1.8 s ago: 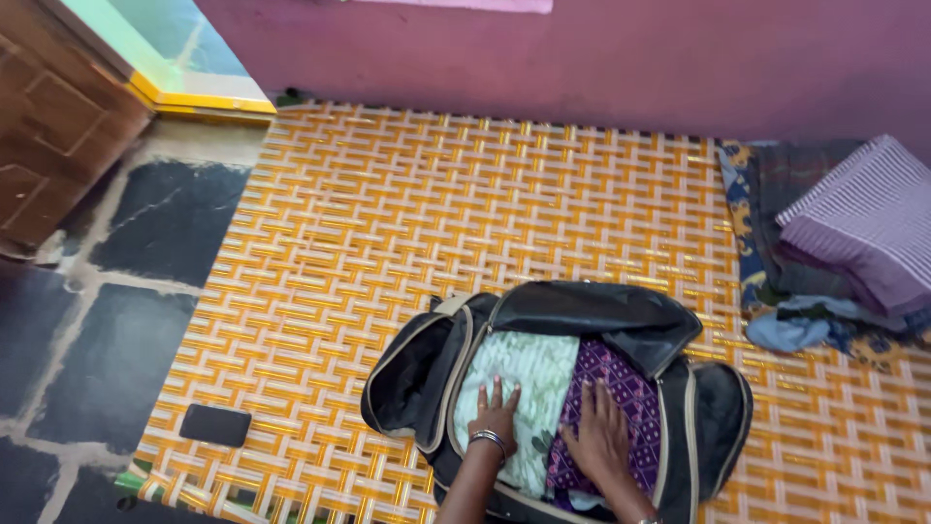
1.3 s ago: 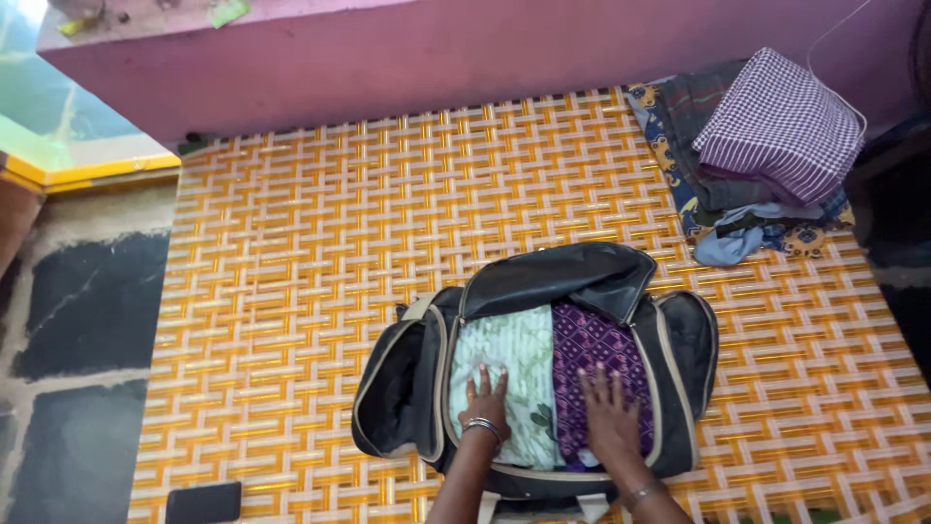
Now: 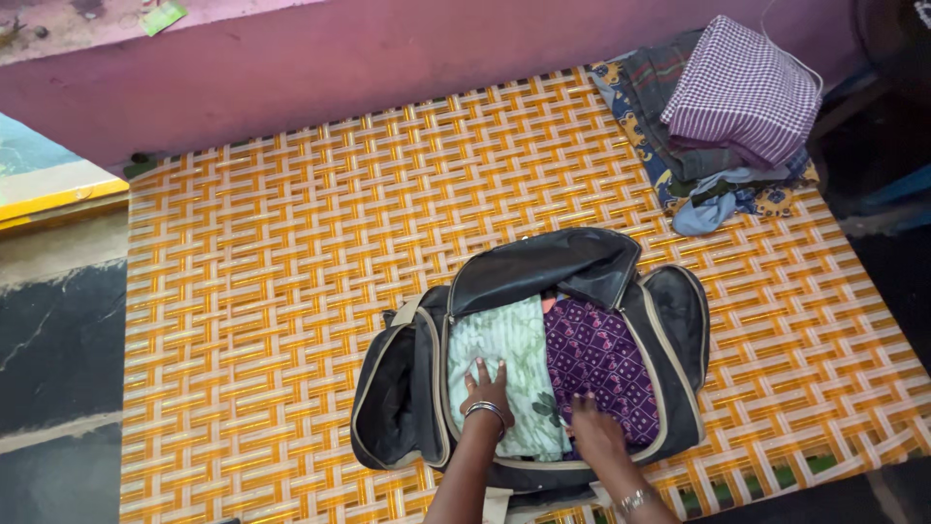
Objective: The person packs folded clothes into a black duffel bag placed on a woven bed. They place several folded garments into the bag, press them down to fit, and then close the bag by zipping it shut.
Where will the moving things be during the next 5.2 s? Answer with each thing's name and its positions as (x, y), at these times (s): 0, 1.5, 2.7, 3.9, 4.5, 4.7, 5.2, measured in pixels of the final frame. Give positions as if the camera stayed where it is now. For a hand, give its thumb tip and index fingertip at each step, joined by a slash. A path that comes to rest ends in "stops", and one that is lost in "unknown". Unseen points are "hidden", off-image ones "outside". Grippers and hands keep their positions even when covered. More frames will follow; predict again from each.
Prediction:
left hand: (507, 422)/(500, 360) (531, 348)/(519, 313) (532, 334)/(517, 305) (548, 417)/(495, 336) stops
right hand: (588, 428)/(579, 395) (567, 326)/(573, 296) (517, 324)/(523, 294) (524, 343)/(520, 313) (576, 327)/(585, 300) (575, 322)/(584, 298) (572, 333)/(584, 295)

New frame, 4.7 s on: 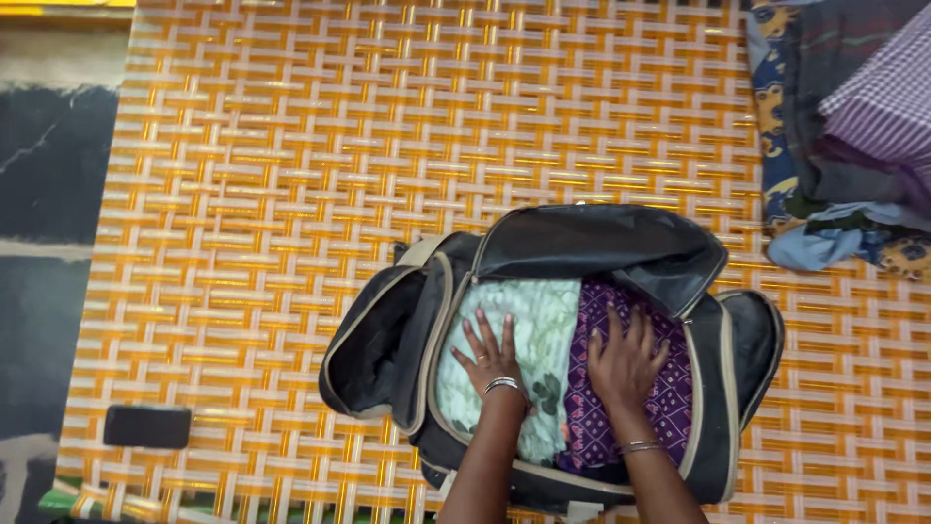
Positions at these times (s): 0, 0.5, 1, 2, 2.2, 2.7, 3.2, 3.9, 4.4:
right hand: (597, 331)/(616, 307) (589, 343)/(618, 307) (586, 397)/(590, 345) (545, 410)/(592, 356) (539, 414)/(589, 354) (535, 429)/(580, 367) (550, 408)/(546, 399) (598, 350)/(632, 324) (600, 352)/(635, 324)

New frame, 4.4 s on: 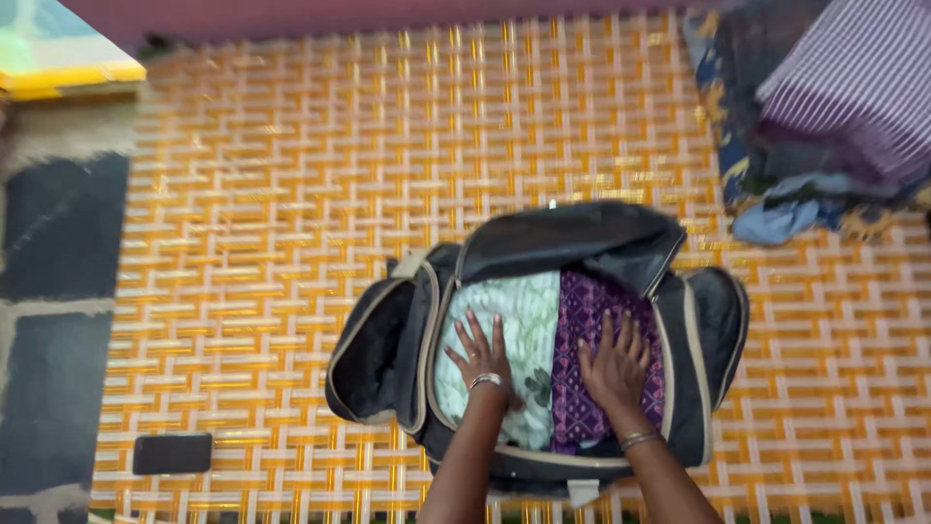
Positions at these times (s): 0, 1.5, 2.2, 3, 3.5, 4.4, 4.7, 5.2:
left hand: (523, 408)/(493, 315) (269, 471)/(189, 418) outside (728, 496)/(718, 386) outside outside unknown
right hand: (582, 342)/(611, 312) (441, 337)/(440, 307) (203, 456)/(202, 419) outside outside outside unknown

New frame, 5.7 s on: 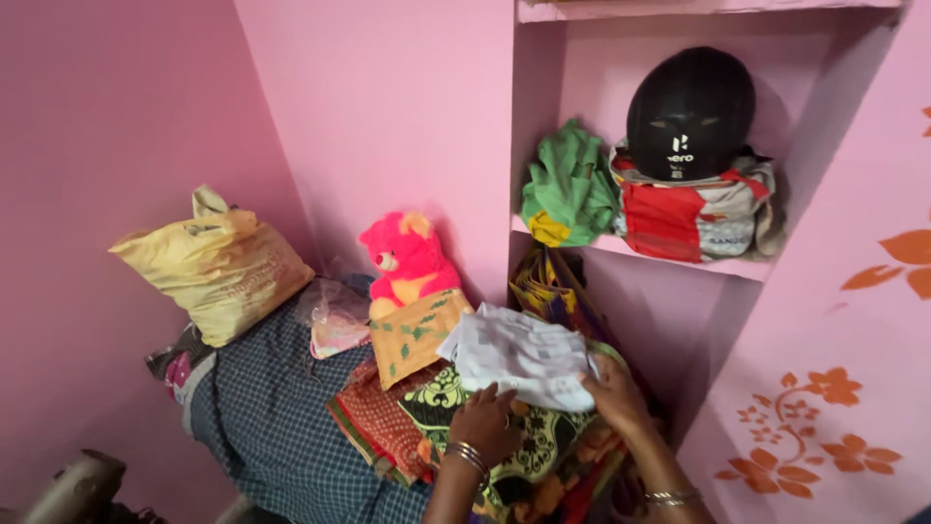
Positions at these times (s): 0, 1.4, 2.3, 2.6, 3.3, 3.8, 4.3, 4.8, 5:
light blue patterned folded shirt: (524, 358) outside hidden hidden hidden hidden hidden hidden hidden
left hand: (521, 435)/(511, 389) outside unknown
right hand: (576, 376)/(587, 357) outside unknown

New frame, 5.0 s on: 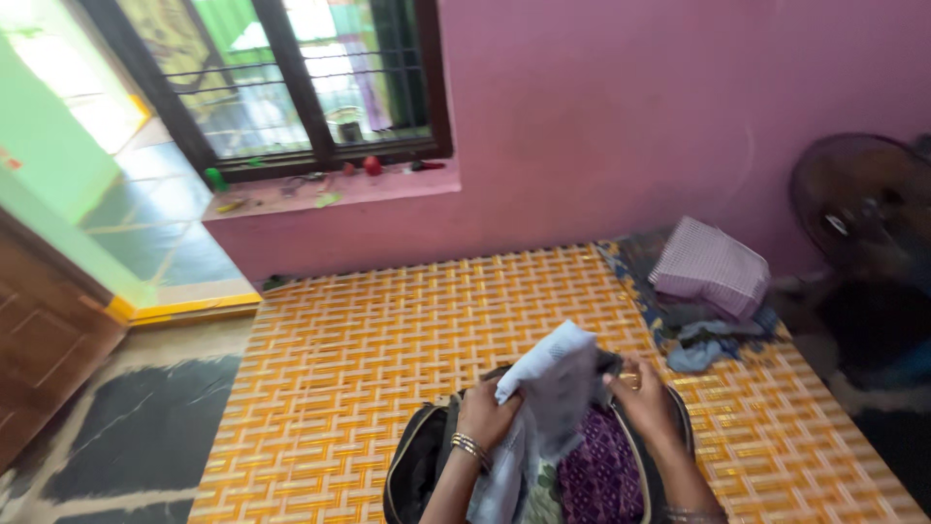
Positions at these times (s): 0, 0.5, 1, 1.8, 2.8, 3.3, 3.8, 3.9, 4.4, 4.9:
light blue patterned folded shirt: (544, 400) (587, 372) (572, 443) (564, 432) (560, 458) (579, 452) (571, 465) (574, 466) (569, 481) (575, 468)
black duffel bag with beige trim: (545, 458) (545, 458) (545, 458) (545, 458) (550, 424) (554, 450) (540, 468) (541, 466) (541, 475) (546, 462)
left hand: (521, 397)/(514, 385) (536, 355)/(542, 353) (540, 465)/(519, 461) (578, 476)/(548, 440) (609, 433)/(604, 409) (607, 488)/(601, 474) outside/(608, 489) outside/(608, 496) outside (541, 452)/(527, 423)
right hand: (601, 380)/(615, 352) (650, 408)/(615, 409) (610, 451)/(606, 454) (608, 439)/(604, 422) (600, 386)/(607, 387) (629, 469)/(629, 465) (640, 513)/(656, 504) (643, 516)/(665, 502) outside/(660, 521) (592, 486)/(591, 464)

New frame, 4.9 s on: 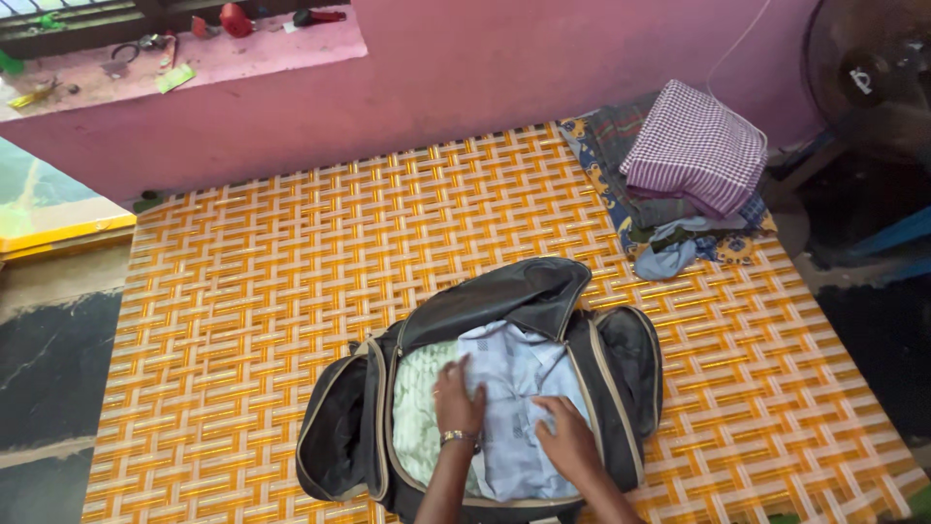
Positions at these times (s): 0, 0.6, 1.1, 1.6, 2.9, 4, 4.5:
light blue patterned folded shirt: (521, 405) (522, 403) (526, 404) (528, 383) (540, 389) (532, 382) (526, 387)
left hand: (481, 388)/(465, 357) (517, 409)/(489, 330) (523, 391)/(480, 326) (520, 391)/(509, 359) (527, 396)/(498, 360) (495, 430)/(468, 386) (462, 415)/(445, 365)
right hand: (540, 424)/(540, 399) (534, 361)/(562, 336) (528, 341)/(543, 330) (527, 382)/(551, 349) (544, 384)/(564, 344) (570, 447)/(549, 393) (484, 396)/(471, 361)

